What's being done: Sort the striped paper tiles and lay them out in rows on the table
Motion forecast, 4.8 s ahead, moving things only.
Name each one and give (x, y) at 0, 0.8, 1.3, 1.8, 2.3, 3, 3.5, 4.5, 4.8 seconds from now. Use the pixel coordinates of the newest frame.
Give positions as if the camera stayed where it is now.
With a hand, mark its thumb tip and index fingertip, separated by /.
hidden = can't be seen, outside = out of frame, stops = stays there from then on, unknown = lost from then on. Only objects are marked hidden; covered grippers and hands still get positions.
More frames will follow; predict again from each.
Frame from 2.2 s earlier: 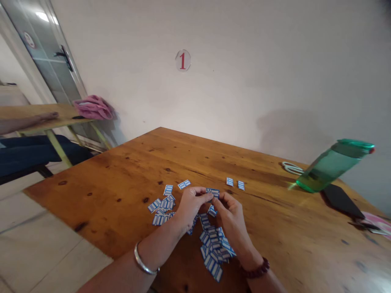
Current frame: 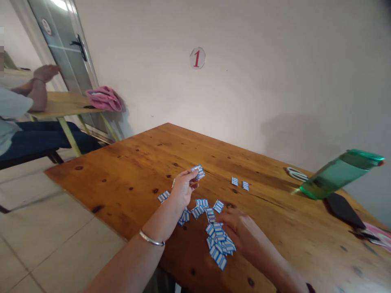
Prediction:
stack of blue-striped paper tiles: (198, 173) (202, 175) (207, 179) (218, 190) (225, 196) stops
blue-striped paper tile: hidden (213, 222) (214, 223) (231, 204) (227, 196) hidden hidden hidden hidden
left hand: (201, 170)/(196, 172) (204, 173)/(200, 175) (209, 178)/(204, 179) (222, 189)/(219, 190) (228, 197)/(228, 201) (230, 198)/(229, 201) (232, 197)/(230, 201) (234, 200)/(228, 199) (234, 199)/(225, 196)
right hand: (223, 223)/(215, 228) (219, 227)/(210, 221) (216, 222)/(214, 224) (232, 200)/(231, 197) (230, 197)/(232, 200) (230, 197)/(231, 200) stops

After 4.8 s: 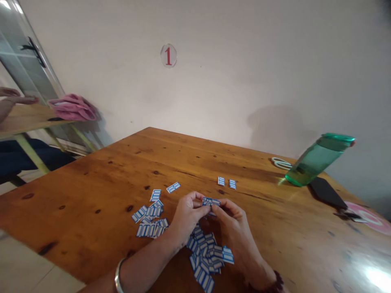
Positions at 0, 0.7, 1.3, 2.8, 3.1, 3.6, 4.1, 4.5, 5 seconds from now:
stack of blue-striped paper tiles: (211, 203) (212, 203) (215, 206) (213, 205) (218, 206) (218, 206) (214, 203) stops
left hand: (217, 207)/(208, 203) (213, 204)/(211, 208) (214, 208)/(215, 210) (216, 210)/(218, 213) (215, 213)/(220, 216) (216, 211)/(222, 212) (210, 201)/(210, 200) (216, 207)/(215, 206) (217, 208)/(213, 207)
right hand: (214, 205)/(212, 207) (216, 204)/(217, 208) (218, 203)/(221, 206) (233, 197)/(232, 200) (223, 201)/(224, 205) (218, 203)/(217, 205) (222, 201)/(219, 203) (218, 202)/(217, 206) (214, 203)/(214, 208)

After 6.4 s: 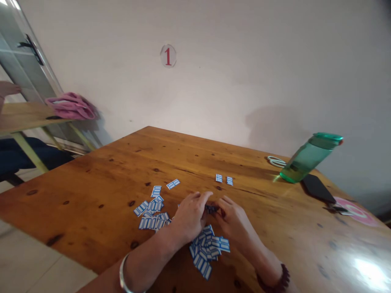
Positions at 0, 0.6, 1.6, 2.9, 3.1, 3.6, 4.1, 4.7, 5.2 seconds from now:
stack of blue-striped paper tiles: (211, 209) (217, 210) (220, 211) (222, 211) (222, 209) (222, 213) (219, 214) (224, 209) (228, 206)
left hand: (202, 212)/(213, 195) (204, 205)/(213, 192) (202, 229)/(208, 201) (202, 228)/(207, 200) (204, 215)/(211, 200) (210, 214)/(210, 212) (206, 213)/(209, 214) (218, 212)/(213, 214) (220, 221)/(218, 219)
right hand: (217, 213)/(211, 213) (223, 214)/(216, 215) (221, 214)/(215, 217) (220, 213)/(213, 216) (218, 213)/(213, 216) (218, 207)/(217, 219) (216, 213)/(216, 218) (220, 209)/(223, 215) (222, 207)/(225, 214)

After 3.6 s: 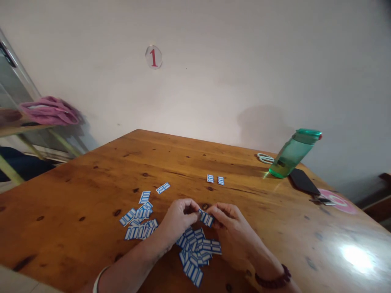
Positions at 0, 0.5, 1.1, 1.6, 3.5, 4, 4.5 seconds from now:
stack of blue-striped paper tiles: (206, 218) (204, 219) (207, 213) (209, 210) hidden hidden (229, 184)
left hand: (200, 217)/(201, 216) (196, 217)/(200, 218) (208, 215)/(203, 217) (210, 225)/(209, 222) (185, 193)/(189, 196) (181, 189)/(185, 191) (178, 188)/(182, 188)
right hand: (208, 210)/(208, 222) (207, 216)/(207, 221) (209, 212)/(213, 217) (212, 210)/(215, 216) unknown

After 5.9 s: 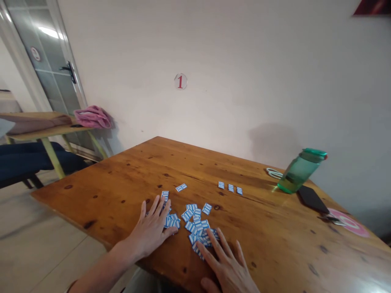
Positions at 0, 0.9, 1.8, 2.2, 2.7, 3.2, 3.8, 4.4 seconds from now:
small stack of blue-striped paper tiles: (207, 209) (207, 208) (208, 205) (189, 184) (186, 182) (189, 184) (204, 198) (207, 199)
blue-striped paper tile: hidden hidden hidden (192, 208) (192, 208) (193, 206) (206, 199) (207, 199)
pile of blue-striped paper tiles: (202, 234) (194, 232) stops
left hand: (177, 226)/(172, 202) (200, 251)/(202, 219) (208, 196)/(208, 195) (195, 182)/(194, 184) (190, 180)/(190, 181) (192, 183)/(193, 183) (207, 192)/(206, 195) (210, 197)/(211, 198)
right hand: (206, 284)/(195, 244) (210, 203)/(207, 201) (209, 199)/(209, 202) (204, 196)/(203, 197) (193, 213)/(191, 208) (198, 201)/(199, 204) (208, 194)/(209, 198) (210, 194)/(212, 200)

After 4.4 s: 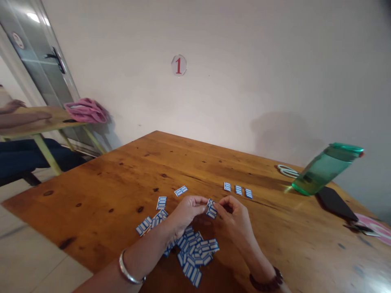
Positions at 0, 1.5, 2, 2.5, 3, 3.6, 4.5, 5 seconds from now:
small stack of blue-striped paper tiles: (211, 208) (191, 187) (194, 190) (196, 193) (199, 198) (207, 206) stops
blue-striped paper tile: hidden (193, 215) (203, 219) (205, 220) (215, 211) (213, 207) hidden hidden
left hand: (215, 208)/(217, 208) (193, 187)/(193, 186) (196, 190)/(197, 189) (199, 191)/(198, 191) (203, 196)/(201, 196) (211, 203)/(209, 206) (213, 205)/(213, 207) (214, 205)/(213, 208)
right hand: (214, 202)/(217, 209) (213, 225)/(192, 216) (208, 218)/(204, 219) (210, 223)/(202, 221) (209, 213)/(211, 209) (211, 205)/(217, 211) (215, 202)/(218, 209) (213, 202)/(215, 209)

